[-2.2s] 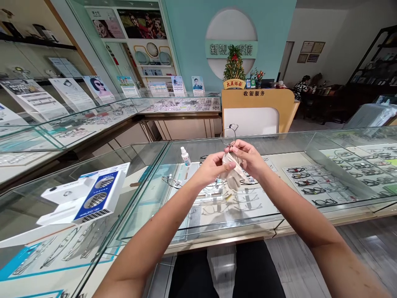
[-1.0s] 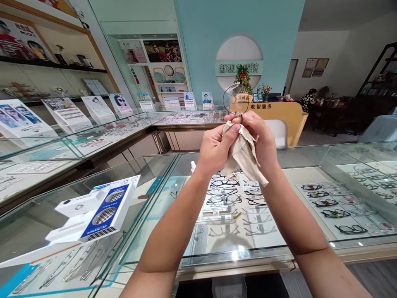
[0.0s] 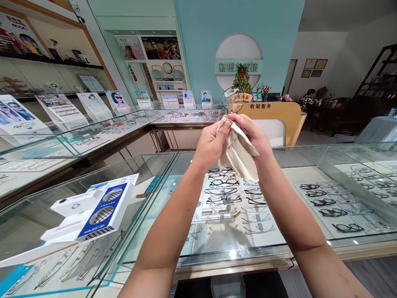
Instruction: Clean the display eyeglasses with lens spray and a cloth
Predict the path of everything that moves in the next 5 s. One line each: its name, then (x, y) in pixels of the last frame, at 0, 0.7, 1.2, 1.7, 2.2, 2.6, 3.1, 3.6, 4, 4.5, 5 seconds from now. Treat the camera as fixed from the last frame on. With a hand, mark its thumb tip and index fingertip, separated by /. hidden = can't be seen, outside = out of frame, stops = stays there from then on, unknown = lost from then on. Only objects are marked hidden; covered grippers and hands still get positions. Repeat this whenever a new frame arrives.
beige cleaning cloth: (238, 150) (229, 147) (220, 140) (223, 145) (222, 145) (222, 141) (221, 146) (221, 144) (205, 133) (212, 133) (200, 128)
thin black round eyeglasses: (233, 111) (234, 113) (231, 131) (234, 136) (236, 134) (234, 136) (236, 134) (232, 137) (237, 124) (244, 126) (239, 113)
left hand: (234, 121)/(234, 133) (227, 120)/(227, 134) (219, 120)/(219, 129) (233, 125)/(223, 126) (229, 126)/(225, 128) (232, 121)/(223, 124) (223, 118)/(220, 129) (222, 112)/(219, 126) (200, 104)/(202, 114) (242, 140)/(226, 110) (233, 128)/(212, 103)
right hand: (234, 115)/(231, 118) (234, 115)/(236, 122) (230, 133)/(232, 139) (227, 136)/(231, 141) (234, 132)/(235, 138) (227, 133)/(230, 139) (231, 132)/(233, 138) (224, 136)/(229, 141) (239, 123)/(245, 128) (246, 124)/(249, 130) (251, 114)/(252, 115)

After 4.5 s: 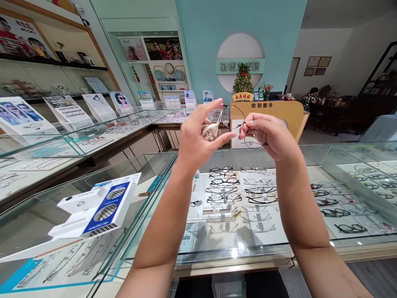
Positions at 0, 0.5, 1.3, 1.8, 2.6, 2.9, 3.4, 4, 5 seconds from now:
beige cleaning cloth: (210, 132) (199, 127) (187, 122) (188, 123) (190, 124) (190, 123) (191, 122) (192, 123) (196, 125)
thin black round eyeglasses: (243, 125) (237, 112) (225, 101) (227, 102) (225, 106) (225, 106) (225, 103) (226, 103) (229, 104)
left hand: (241, 139)/(225, 109) (231, 127)/(210, 102) (218, 114)/(197, 101) (216, 115)/(198, 104) (219, 115)/(197, 104) (220, 114)/(199, 103) (219, 115)/(200, 105) (219, 114)/(201, 106) (223, 116)/(202, 103)
right hand: (244, 123)/(248, 129) (249, 113)/(251, 114) (247, 115)/(252, 97) (247, 115)/(252, 97) (243, 119)/(246, 106) (240, 122)/(243, 112) (242, 117)/(248, 104) (245, 114)/(250, 99) (245, 115)/(250, 103)

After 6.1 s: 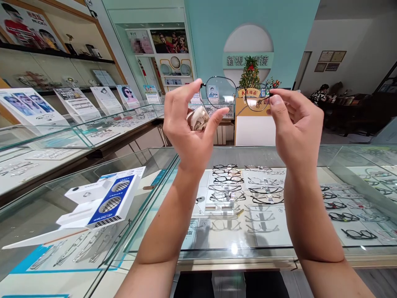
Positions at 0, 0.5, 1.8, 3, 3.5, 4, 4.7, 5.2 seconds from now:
beige cleaning cloth: (198, 118) (200, 120) (204, 121) (206, 121) (203, 121) (201, 120) (206, 121) (211, 128)
left hand: (227, 115)/(202, 86) (219, 111)/(199, 83) (230, 116)/(206, 92) (229, 115)/(208, 92) (227, 114)/(204, 91) (227, 110)/(202, 89) (232, 111)/(210, 89) (234, 104)/(211, 93)
right hand: (272, 98)/(264, 94) (277, 98)/(266, 91) (280, 93)/(271, 94) (276, 94)/(269, 97) (274, 94)/(270, 97) stops

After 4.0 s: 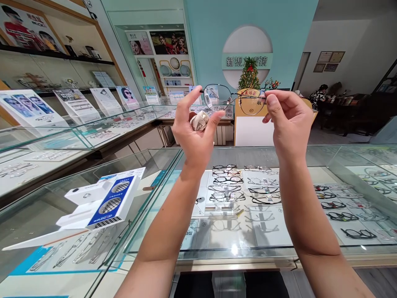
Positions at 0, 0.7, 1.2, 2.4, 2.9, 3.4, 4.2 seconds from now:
beige cleaning cloth: (200, 122) (205, 123) (209, 130) (217, 162) (213, 159) (216, 163) (215, 163)
thin black round eyeglasses: (234, 98) (238, 98) (239, 100) (246, 97) (256, 119) (255, 170) (252, 169)
left hand: (225, 112)/(200, 90) (230, 112)/(208, 91) (232, 105)/(209, 94) (232, 109)/(240, 124) (233, 107)/(221, 122) (239, 112)/(226, 124) (237, 112)/(226, 124)
right hand: (268, 97)/(263, 97) (273, 97)/(266, 93) (270, 97)/(265, 102) (244, 115)/(243, 115) (256, 133)/(260, 133) (261, 172)/(260, 172) (262, 168)/(260, 172)

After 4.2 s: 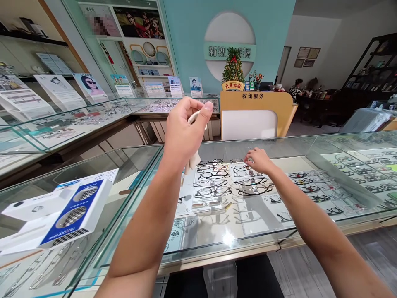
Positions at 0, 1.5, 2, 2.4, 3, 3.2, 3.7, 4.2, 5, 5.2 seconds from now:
beige cleaning cloth: (194, 159) hidden hidden (194, 142) (192, 145) (194, 146) (193, 147) (160, 162) (176, 151) (180, 148)
gray-rimmed eyeglasses with tag: hidden (216, 106) (225, 109) (226, 116) (228, 108) (234, 102) (249, 91) (252, 89) (249, 91) (247, 95)
small white spray bottle: hidden hidden hidden hidden hidden hidden hidden (181, 163) (176, 131) (174, 120)
left hand: (214, 102)/(205, 116) (211, 111)/(215, 112) (211, 110)/(212, 108) (181, 89)/(185, 95) (190, 90)/(195, 96) (200, 99)/(196, 102) (206, 112)/(204, 113) (177, 144)/(174, 143) unknown
right hand: (248, 161)/(246, 165) (221, 105)/(216, 114) (229, 102)/(230, 108) (226, 110)/(226, 116) (232, 103)/(227, 113) (237, 99)/(234, 107) (253, 90)/(245, 94) (258, 88)/(247, 92) (255, 88)/(248, 94) (254, 87)/(244, 95)

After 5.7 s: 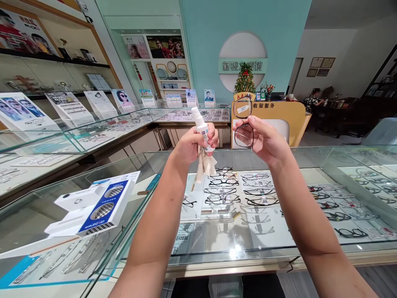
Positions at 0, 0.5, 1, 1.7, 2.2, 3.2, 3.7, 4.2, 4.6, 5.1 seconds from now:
beige cleaning cloth: (205, 165) (210, 168) (201, 166) (202, 168) (207, 165) (189, 174) (188, 174) (198, 146) (214, 137) (227, 147)
gray-rimmed eyeglasses with tag: (243, 121) (232, 133) (229, 137) (236, 129) (239, 126) (239, 126) (239, 126) (239, 126) (235, 129) (246, 121)
small white spray bottle: (202, 128) (199, 137) (210, 139) (215, 141) (217, 139) (200, 161) (199, 161) (199, 165) stops
left hand: (210, 141)/(208, 138) (194, 109)/(222, 132) (211, 117)/(216, 145) (220, 126)/(215, 157) (226, 139)/(218, 153) (200, 168)/(200, 162) (200, 168)/(198, 161) (193, 137)/(189, 122) (214, 125)/(197, 109) (226, 149)/(228, 132)
right hand: (247, 116)/(245, 123) (232, 129)/(236, 137) (228, 133)/(233, 141) (235, 125)/(235, 131) (239, 122)/(239, 128) (239, 121)/(241, 128) (239, 121)/(240, 128) (239, 121)/(241, 128) (237, 123)/(238, 131) (249, 112)/(247, 121)

